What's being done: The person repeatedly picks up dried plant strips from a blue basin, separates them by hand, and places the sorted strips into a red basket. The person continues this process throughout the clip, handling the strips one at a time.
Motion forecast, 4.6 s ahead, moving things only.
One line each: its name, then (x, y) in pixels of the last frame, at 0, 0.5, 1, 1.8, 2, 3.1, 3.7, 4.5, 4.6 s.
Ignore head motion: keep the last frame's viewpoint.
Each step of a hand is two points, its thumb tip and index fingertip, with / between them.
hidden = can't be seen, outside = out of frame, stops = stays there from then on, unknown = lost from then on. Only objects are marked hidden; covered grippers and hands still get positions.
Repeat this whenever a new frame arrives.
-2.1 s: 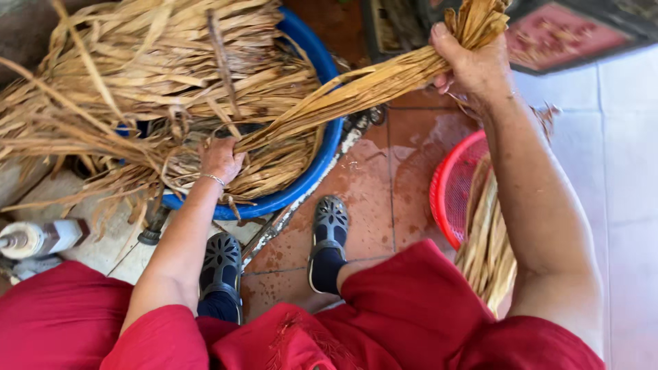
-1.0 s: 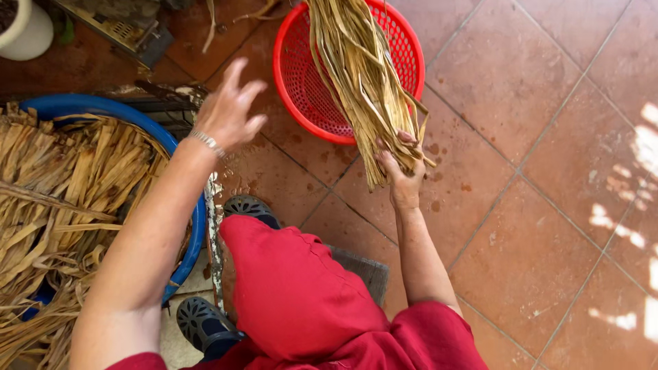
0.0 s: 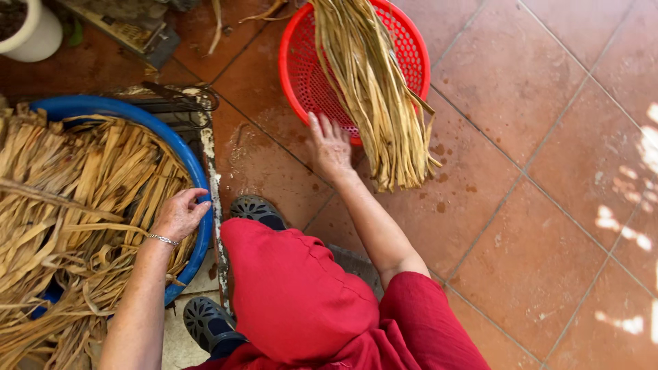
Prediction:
red plastic basket: (354, 70) (391, 71) (347, 100) stops
thin bunch of dried plant strips: hidden hidden hidden (171, 183) (176, 166) (246, 146) (239, 156) (230, 213) (224, 221)
left hand: (208, 206)/(204, 193) (189, 226)/(184, 218) (174, 214)/(167, 207) (181, 191)/(177, 184) (184, 170)/(190, 165) (208, 203)/(210, 211) (183, 241)/(182, 241) (147, 205)/(137, 193) (129, 228)/(124, 212)
right hand: (310, 143)/(312, 115) (353, 121)/(358, 113) (267, 129)/(263, 124) (162, 164)/(157, 157) (170, 156)/(161, 160) (294, 42)/(284, 41) (272, 46)/(264, 52) (208, 126)/(204, 134) (196, 135)/(192, 145)

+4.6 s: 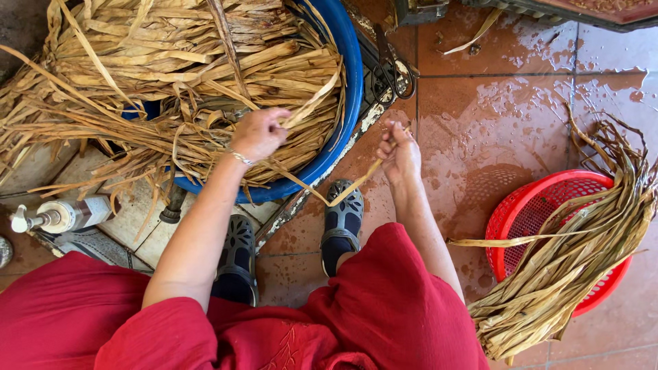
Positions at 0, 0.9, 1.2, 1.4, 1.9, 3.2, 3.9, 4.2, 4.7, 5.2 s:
thin bunch of dried plant strips: (341, 195) (333, 191) (329, 203) (340, 197) (345, 183) (390, 154) (369, 174) (358, 182) (348, 186) (391, 143)
left hand: (286, 132)/(294, 116) (286, 151)/(281, 133) (338, 121)/(335, 133) (332, 129)/(335, 130) (341, 152)/(343, 142) (350, 179)/(341, 183) (254, 154)/(257, 156) (310, 134)/(304, 126) (332, 143)/(329, 143) (387, 139)/(380, 151)
right hand: (398, 123)/(387, 124) (350, 123)/(348, 124) (327, 152)/(322, 152) (354, 142)/(346, 137) (362, 129)/(357, 125) (479, 118)/(478, 115) (455, 118)/(445, 120) (424, 126)/(410, 129) (365, 129)/(359, 125) (400, 127)/(389, 125)

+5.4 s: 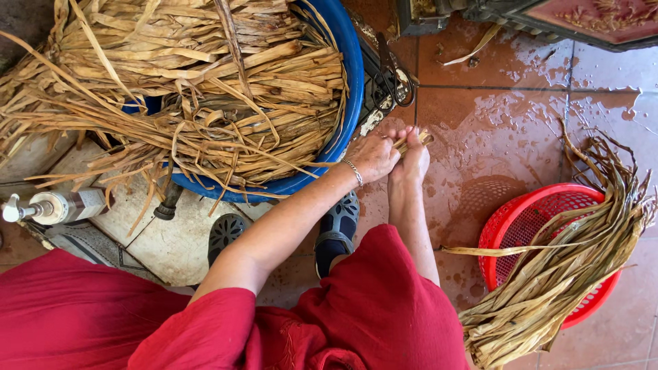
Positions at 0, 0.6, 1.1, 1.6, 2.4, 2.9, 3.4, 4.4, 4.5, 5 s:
thin bunch of dried plant strips: (399, 146) (393, 149) (395, 147) (409, 157) (369, 172) (374, 173) (410, 147) (415, 147) (408, 154) (376, 157)
left hand: (395, 148)/(384, 159) (369, 172)/(358, 174) (317, 176)/(310, 178) (265, 124)/(267, 110) (348, 144)/(358, 133) (396, 137)/(391, 140) (399, 156)/(390, 158) (259, 89)/(257, 76) (270, 76)/(260, 57) (364, 114)/(369, 93)
right hand: (420, 128)/(413, 126) (473, 121)/(470, 117) (516, 132)/(510, 129) (489, 114)/(484, 115) (392, 117)/(389, 118) (405, 122)/(397, 120) (451, 124)/(448, 127) (523, 106)/(508, 109) (504, 102)/(489, 107) (398, 97)/(391, 94)

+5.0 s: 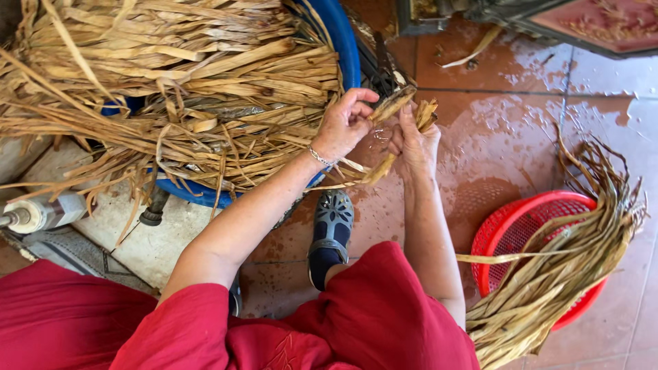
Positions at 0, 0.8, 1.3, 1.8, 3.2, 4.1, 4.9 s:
thin bunch of dried plant strips: (382, 168) (392, 164) (402, 160) (417, 166) (381, 167) (421, 150) (425, 158)
left hand: (369, 123)/(375, 102) (390, 153)/(385, 151) (357, 179)/(349, 181) (246, 143)/(247, 121) (391, 131)/(393, 139) (413, 167)/(403, 173) (401, 196)/(391, 188)
right hand: (406, 108)/(398, 104) (426, 120)/(416, 125) (491, 135)/(486, 136) (501, 130)/(491, 134) (412, 117)/(392, 115) (444, 126)/(440, 130) (509, 133)/(506, 133)

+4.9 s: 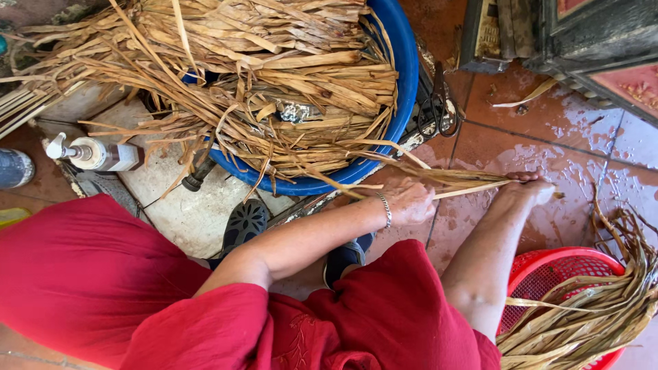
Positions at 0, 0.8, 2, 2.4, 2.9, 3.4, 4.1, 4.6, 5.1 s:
thin bunch of dried plant strips: (458, 181) (470, 183) (431, 175) (418, 158) (461, 144) (437, 148) (409, 129) (391, 132) (392, 132)
left hand: (430, 209)/(420, 200) (370, 194)/(363, 188) (385, 117)/(385, 112) (434, 127)/(431, 142) (391, 116)/(400, 108) (411, 92)/(428, 82) (371, 63)/(377, 61) (351, 82)/(352, 76) (361, 80)/(361, 72)
right hand: (544, 175)/(542, 174) (603, 198)/(594, 191) (451, 119)/(445, 111) (456, 118)/(443, 110) (484, 132)/(504, 110) (442, 157)/(439, 136) (414, 145)/(422, 126) (375, 139)/(389, 113) (369, 131)/(382, 116)

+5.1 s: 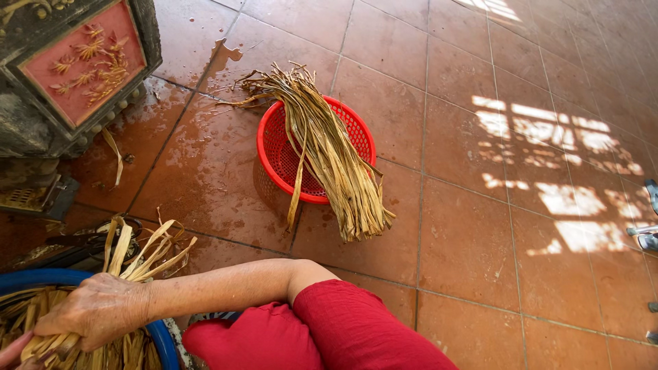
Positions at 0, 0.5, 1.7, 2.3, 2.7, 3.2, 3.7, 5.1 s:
thin bunch of dried plant strips: (108, 288) (107, 290) (114, 287) (155, 224) (175, 200) (178, 175) (175, 139) (113, 285)
left hand: (41, 322)/(34, 320) (42, 315)/(33, 313) (92, 262)/(106, 280) (149, 262)/(166, 267) (167, 304)/(177, 307) (139, 335)/(145, 341) (130, 344)/(122, 350) (83, 289)/(109, 283)
right hand: (67, 345)/(44, 338) (57, 342)/(34, 331) (79, 248)/(75, 258) (136, 173)/(132, 181) (188, 95)/(190, 100) (215, 41)/(212, 50) (173, 53)/(175, 66) (47, 274)/(57, 272)

